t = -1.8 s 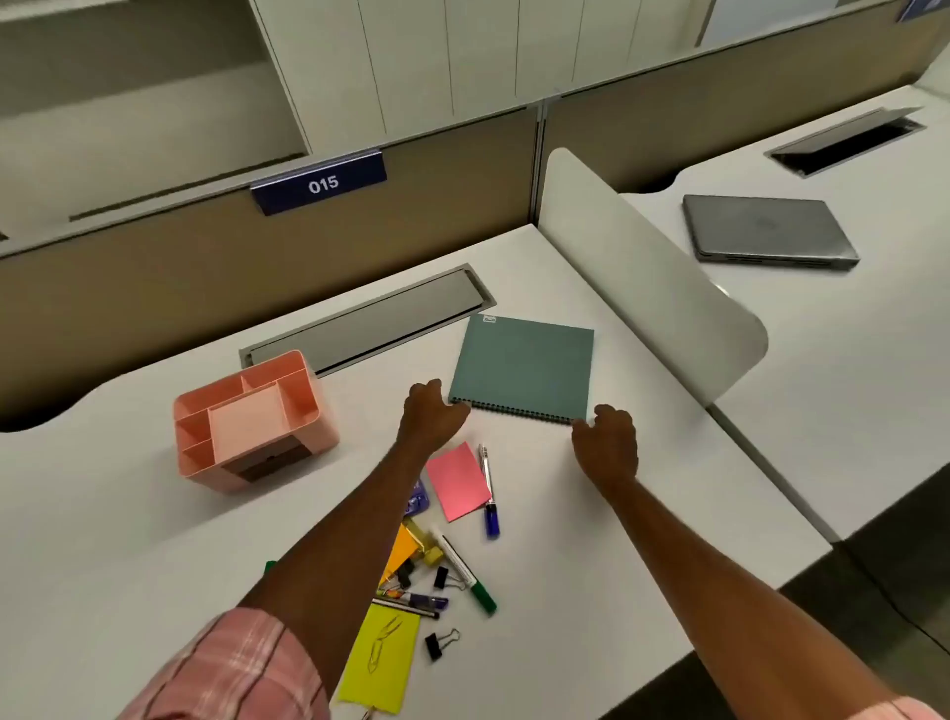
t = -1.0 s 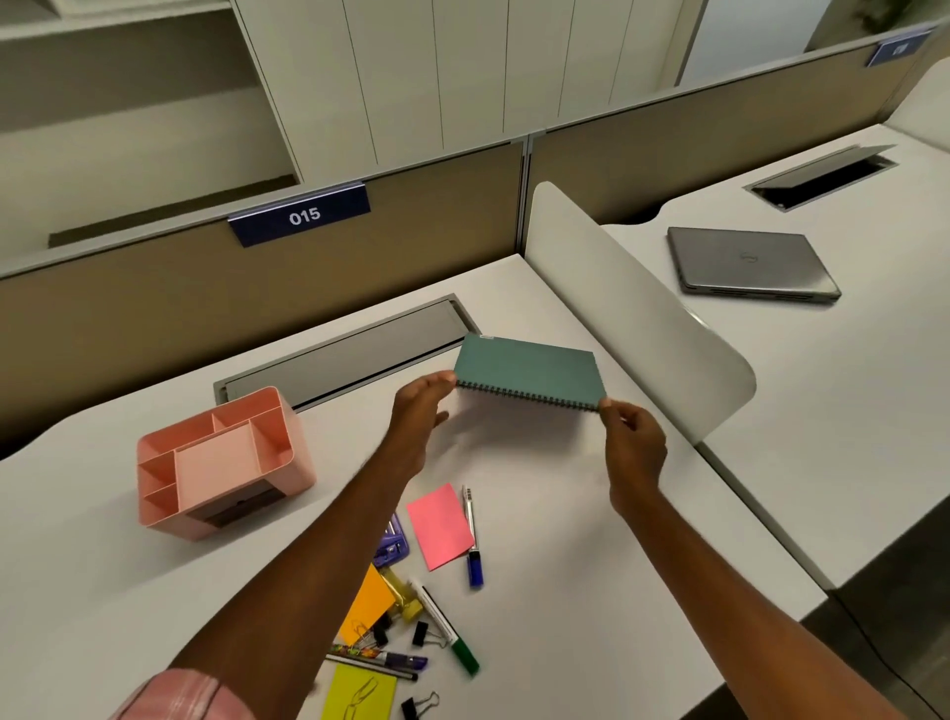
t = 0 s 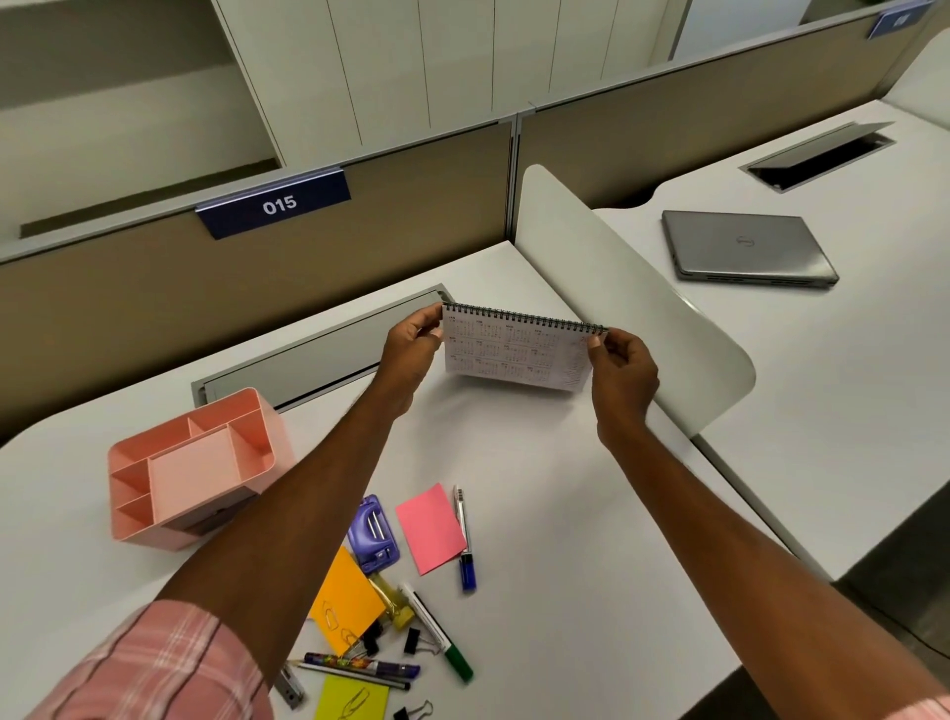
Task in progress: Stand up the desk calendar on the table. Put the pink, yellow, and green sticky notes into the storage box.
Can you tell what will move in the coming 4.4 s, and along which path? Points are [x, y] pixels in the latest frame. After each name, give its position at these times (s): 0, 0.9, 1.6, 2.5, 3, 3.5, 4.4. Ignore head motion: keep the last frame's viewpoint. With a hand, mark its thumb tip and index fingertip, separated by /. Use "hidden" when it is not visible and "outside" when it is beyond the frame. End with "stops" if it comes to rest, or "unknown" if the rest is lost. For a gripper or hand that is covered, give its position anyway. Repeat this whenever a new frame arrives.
left hand: [437, 334]/[448, 311] [433, 324]/[443, 310] [448, 362]/[447, 315] [456, 402]/[439, 329] [444, 379]/[425, 337] [444, 405]/[418, 358] [378, 521]/[391, 493]
right hand: [596, 339]/[602, 334] [574, 339]/[586, 326] [549, 385]/[587, 338] [548, 411]/[570, 354] [556, 406]/[563, 363] [549, 421]/[583, 381] [430, 549]/[474, 499]

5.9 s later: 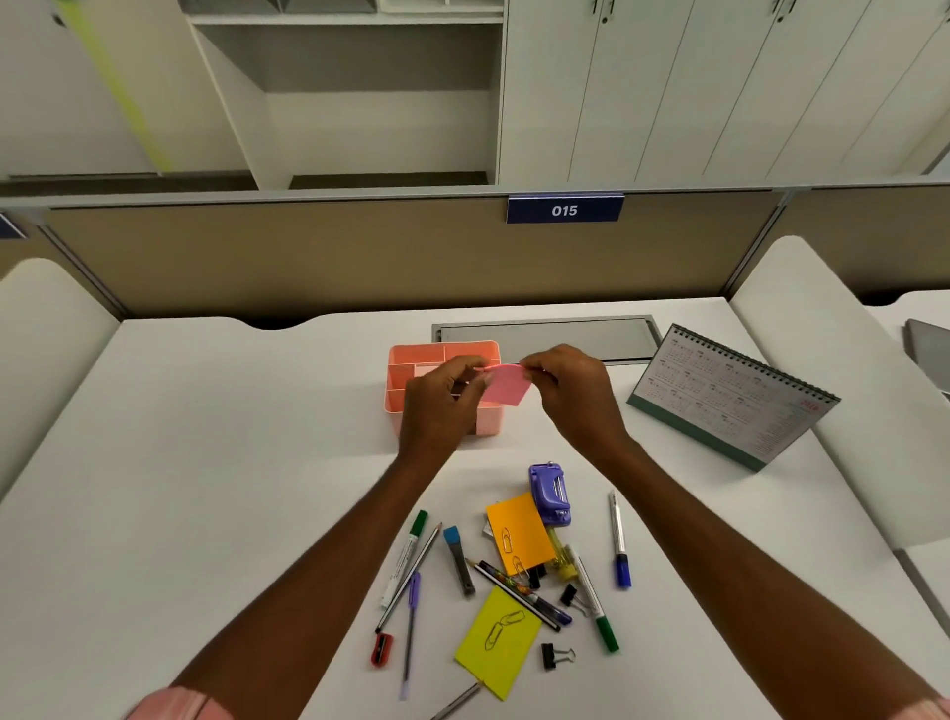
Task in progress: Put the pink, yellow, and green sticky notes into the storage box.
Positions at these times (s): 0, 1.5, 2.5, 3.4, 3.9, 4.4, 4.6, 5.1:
pink sticky note: [506, 383] [468, 349] [474, 349] [474, 349] [474, 349] [474, 349] hidden hidden
orange-yellow sticky note: [521, 533] [521, 533] [521, 533] [517, 529] [509, 458] [492, 373] [484, 350] [470, 344]
left hand: [486, 375]/[479, 359] [442, 333]/[441, 334] [501, 410]/[495, 394] [495, 499]/[490, 490] [495, 437]/[488, 433] [470, 364]/[468, 357] [459, 341]/[460, 335] [451, 333]/[450, 330]
right hand: [535, 370]/[526, 363] [499, 341]/[492, 342] [505, 404]/[504, 398] [531, 499]/[515, 477] [529, 437]/[521, 431] [517, 361]/[511, 358] [509, 337]/[502, 335] [495, 333]/[487, 332]

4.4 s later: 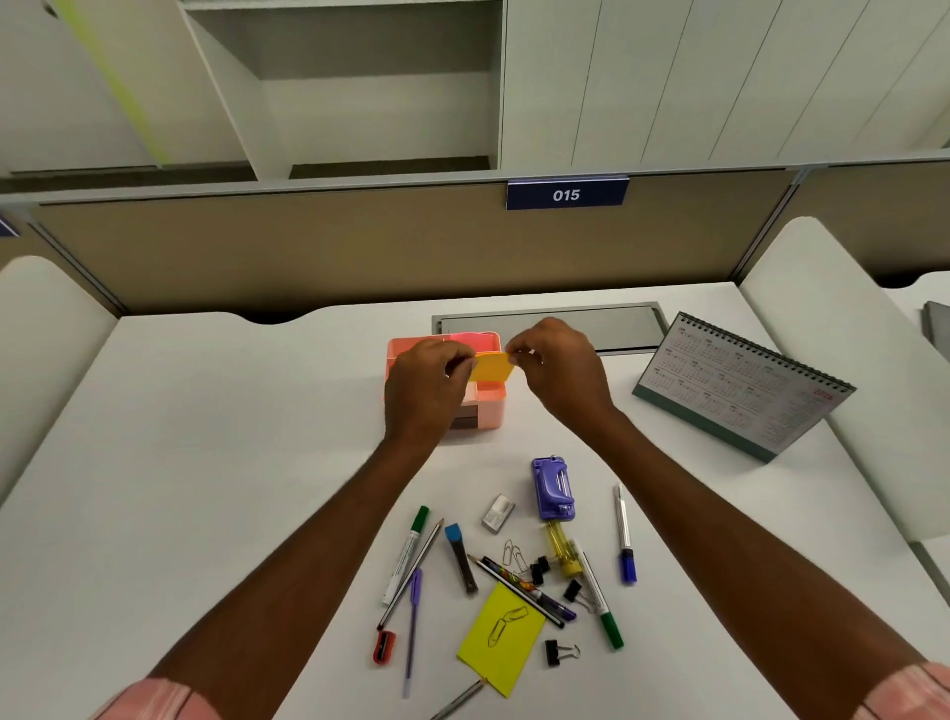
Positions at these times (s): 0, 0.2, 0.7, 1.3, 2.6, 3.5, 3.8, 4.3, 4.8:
orange-yellow sticky note: [491, 367] [483, 343] [470, 336] [468, 344] stops
lime green sticky note: [500, 638] [500, 638] [500, 638] [500, 638] [500, 638] [500, 638] [501, 636] [503, 637] [508, 580]
left hand: [468, 359]/[466, 351] [457, 335]/[459, 328] [450, 326]/[449, 322] [447, 330]/[443, 333] [449, 347]/[450, 343] [489, 566]/[492, 555] [475, 608]/[470, 594] [482, 619]/[481, 618] [482, 580]/[481, 572]
right hand: [517, 354]/[512, 351] [509, 329]/[501, 328] [495, 325]/[487, 324] [490, 333]/[487, 333] [502, 349]/[502, 348] [512, 562]/[506, 549] [521, 664]/[516, 646] [522, 696]/[520, 678] [543, 571]/[540, 546]

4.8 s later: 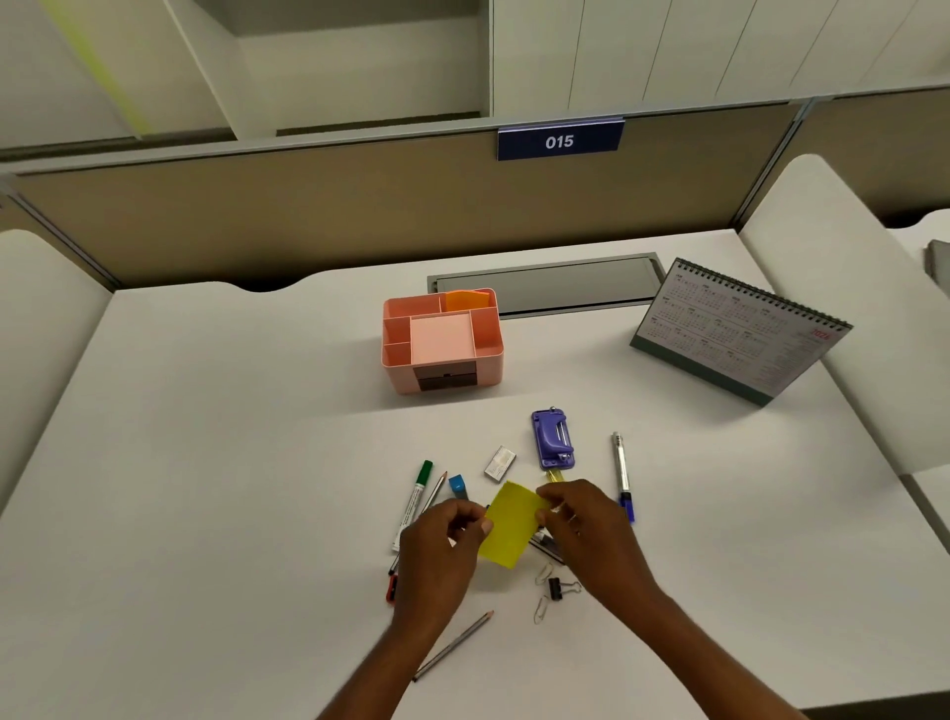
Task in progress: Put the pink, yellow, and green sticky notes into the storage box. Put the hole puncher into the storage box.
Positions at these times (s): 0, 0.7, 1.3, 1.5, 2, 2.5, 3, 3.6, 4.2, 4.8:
lime green sticky note: [511, 524] [482, 362] [466, 279] [467, 285] [465, 302] stops
left hand: [485, 523]/[484, 516] [463, 352]/[455, 338] [441, 265]/[440, 262] [439, 265]/[439, 261] [443, 283]/[441, 286] [443, 281]/[438, 284] [449, 276]/[440, 268] [466, 326]/[457, 312] [505, 432]/[517, 421] [550, 428]/[535, 424]
right hand: [544, 513]/[540, 490] [507, 352]/[503, 342] [491, 261]/[486, 259] [490, 265]/[485, 264] [487, 286]/[484, 288] [487, 287]/[486, 288] [482, 282]/[485, 282] [476, 331]/[485, 323] [515, 450]/[509, 433] [581, 479]/[580, 461]

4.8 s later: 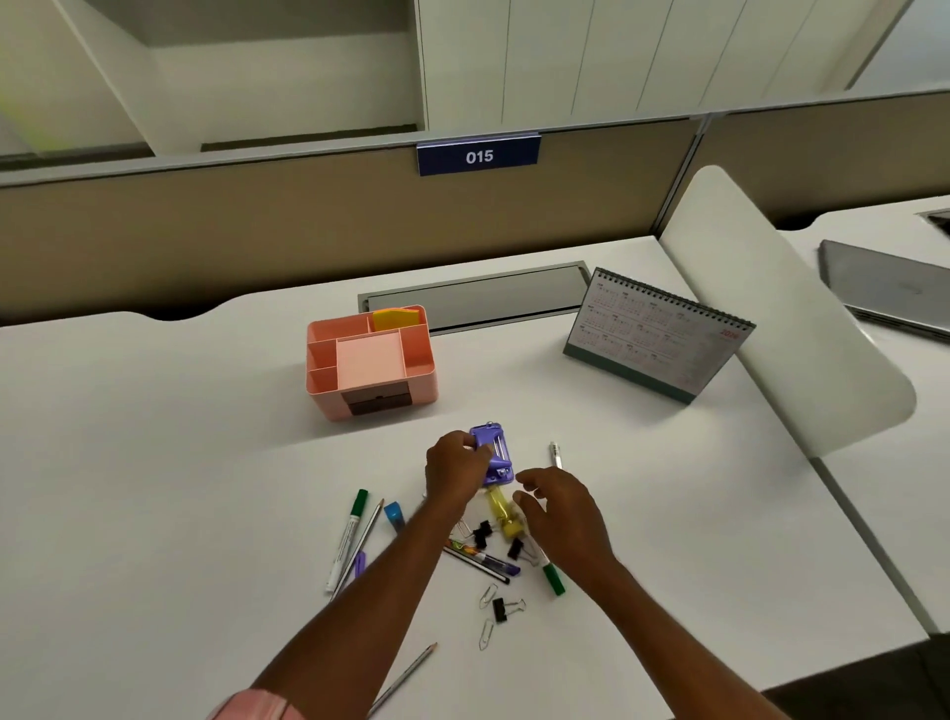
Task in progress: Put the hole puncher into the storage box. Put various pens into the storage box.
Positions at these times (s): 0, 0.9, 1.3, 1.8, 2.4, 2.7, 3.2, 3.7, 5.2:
purple hole puncher: [491, 453] [471, 395] [427, 358] [414, 343] [418, 358] stops
white marker with green cap: [549, 570] [549, 570] [549, 570] [549, 570] [549, 570] [549, 570] [549, 570] [549, 570] [494, 504]
left hand: [487, 444]/[473, 441] [455, 397]/[460, 402] [413, 358]/[422, 369] [397, 364]/[384, 352] [414, 370]/[399, 353] [414, 369]/[398, 360] [411, 378]/[405, 360] [441, 433]/[434, 407] [501, 530]/[506, 485]
right hand: [519, 494]/[517, 476] [476, 431]/[493, 376] [433, 387]/[438, 337] [426, 362]/[420, 320] [424, 369]/[421, 334] [426, 371]/[421, 343] [448, 372]/[424, 327] [444, 446]/[441, 403] [508, 531]/[514, 527]

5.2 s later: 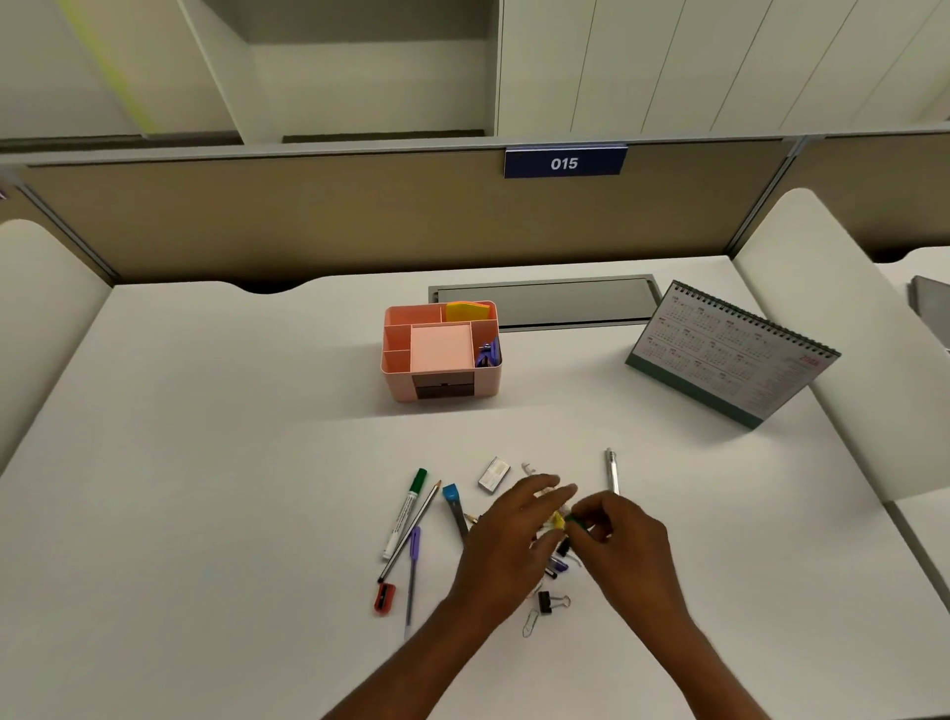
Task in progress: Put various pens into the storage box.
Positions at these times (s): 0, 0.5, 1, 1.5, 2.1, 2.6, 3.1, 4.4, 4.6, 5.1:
white marker with green cap: [552, 497] [465, 438] [364, 319] [385, 326] stops
white marker with green cap: [404, 514] [404, 514] [404, 514] [404, 514] [390, 512] [450, 432] [450, 415] [390, 326] stops
white marker with blue cap: [613, 481] [613, 481] [613, 481] [613, 481] [613, 481] [613, 481] [613, 481] [606, 480] [603, 477] [599, 456]
left hand: [560, 522]/[569, 479] [475, 445]/[463, 404] [353, 304]/[342, 291] [381, 311]/[372, 302] [386, 320]/[374, 305] [391, 341]/[384, 325] [460, 402]/[451, 370] [384, 310]/[373, 307] [391, 315]/[383, 312] [381, 313]/[368, 293]
right hand: [566, 524]/[574, 520] [503, 460]/[511, 452] [482, 521]/[480, 519] [421, 535]/[408, 526] [437, 500]/[417, 493] [452, 427]/[441, 409] [461, 395]/[466, 379] [610, 520]/[617, 507] [617, 516]/[618, 505] [615, 475]/[617, 461]

